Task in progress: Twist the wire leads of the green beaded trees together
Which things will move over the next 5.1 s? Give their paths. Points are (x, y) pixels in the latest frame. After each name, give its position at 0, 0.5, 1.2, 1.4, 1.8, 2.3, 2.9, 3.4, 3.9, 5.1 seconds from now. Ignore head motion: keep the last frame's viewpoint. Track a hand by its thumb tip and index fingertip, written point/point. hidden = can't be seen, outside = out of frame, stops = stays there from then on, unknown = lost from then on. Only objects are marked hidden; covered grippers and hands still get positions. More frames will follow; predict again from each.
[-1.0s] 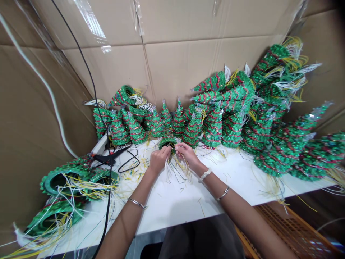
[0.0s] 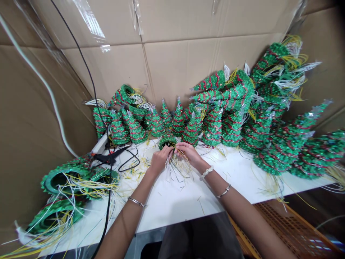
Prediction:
left hand: (172, 152)/(173, 149) (172, 152)/(173, 149) (170, 150)/(171, 148) (167, 149)/(169, 147) (165, 144)/(165, 143) (164, 144)/(163, 143) (163, 146)/(165, 146) (161, 146)/(162, 146) (163, 145)/(161, 144) (165, 145)/(163, 146)
right hand: (176, 147)/(177, 146) (172, 150)/(173, 154) (173, 147)/(172, 152) (172, 150)/(173, 154) (171, 154)/(167, 154) (169, 156)/(172, 164) (173, 148)/(167, 142) (163, 152)/(159, 150) (164, 147)/(164, 151) (166, 147)/(167, 153)

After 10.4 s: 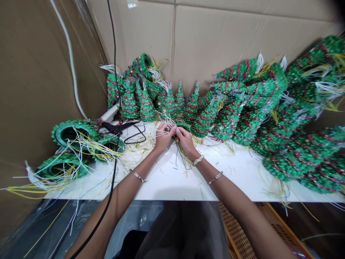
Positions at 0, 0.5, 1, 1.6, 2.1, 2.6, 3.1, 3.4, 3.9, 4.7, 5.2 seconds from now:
left hand: (176, 126)/(175, 127) (176, 126)/(176, 126) (178, 126)/(173, 128) (168, 118)/(166, 119) (163, 116)/(163, 118) (160, 118)/(158, 119) (160, 121)/(160, 117) (162, 120)/(162, 118) (161, 119)/(159, 120) (161, 117)/(158, 119) (159, 118)/(155, 119)
right hand: (176, 128)/(173, 133) (175, 129)/(173, 134) (172, 134)/(170, 137) (176, 130)/(173, 134) (175, 131)/(173, 136) (177, 131)/(176, 137) stops

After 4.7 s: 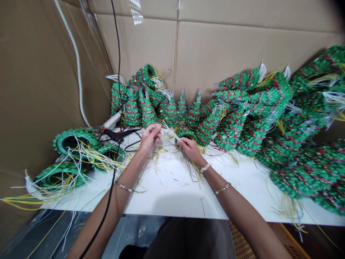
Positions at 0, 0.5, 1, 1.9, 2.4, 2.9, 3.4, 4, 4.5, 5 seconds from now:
left hand: (162, 127)/(159, 128) (160, 127)/(157, 128) (161, 126)/(156, 128) (161, 125)/(156, 125) (161, 124)/(156, 124) (160, 123)/(155, 124) (147, 119)/(143, 120) (162, 127)/(161, 126) stops

